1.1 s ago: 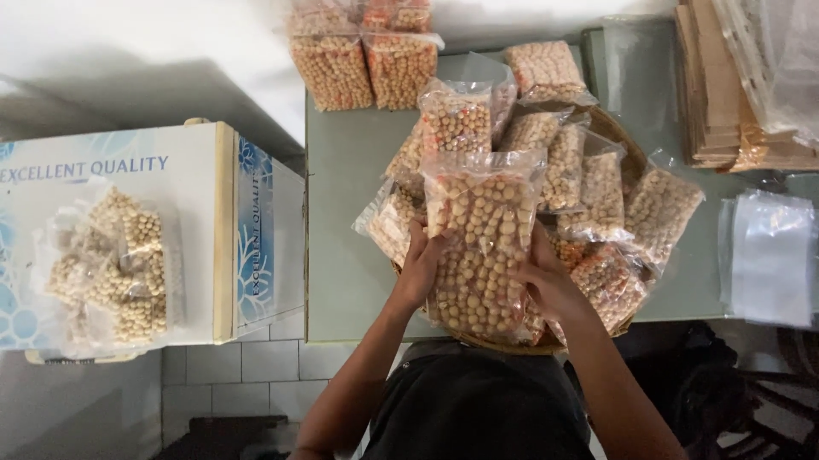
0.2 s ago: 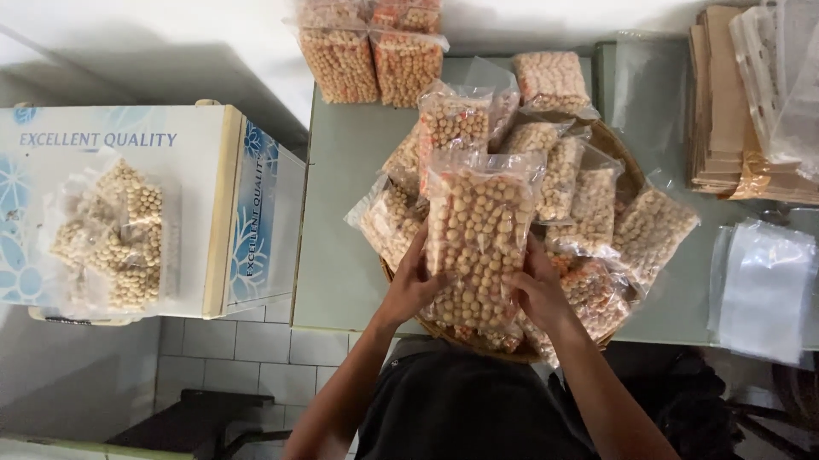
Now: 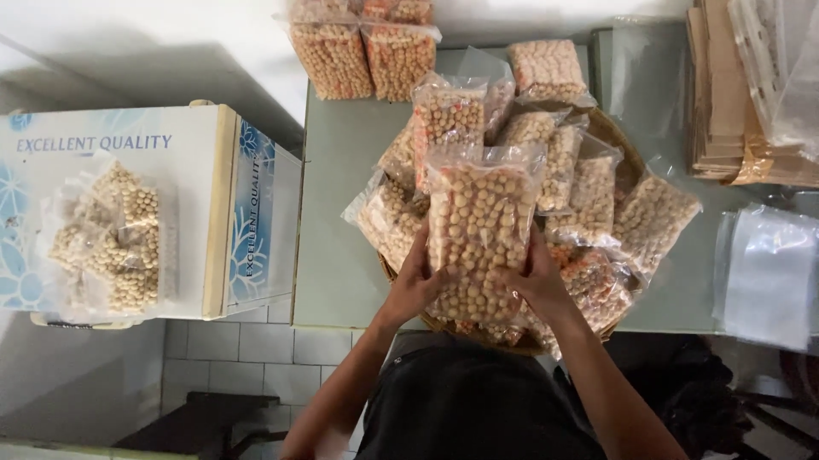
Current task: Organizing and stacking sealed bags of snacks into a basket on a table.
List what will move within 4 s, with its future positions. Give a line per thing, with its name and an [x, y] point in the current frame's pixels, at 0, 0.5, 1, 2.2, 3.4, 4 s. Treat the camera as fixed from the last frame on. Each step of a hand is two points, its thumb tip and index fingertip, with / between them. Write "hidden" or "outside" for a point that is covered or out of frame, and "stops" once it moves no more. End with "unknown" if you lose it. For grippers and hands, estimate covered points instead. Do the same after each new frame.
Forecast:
clear sealed bag of round beige snacks: [479, 236] [473, 236] [423, 241] [321, 72] [328, 74] [328, 74]
left hand: [460, 264]/[435, 204] [455, 288]/[430, 224] [405, 299]/[398, 242] [350, 264]/[331, 210] [360, 269]/[339, 216] [363, 276]/[339, 220]
right hand: [494, 273]/[514, 210] [477, 260]/[521, 200] [431, 228]/[463, 146] [323, 70]/[320, 59] [497, 46]/[525, 25] [561, 98]/[563, 91]

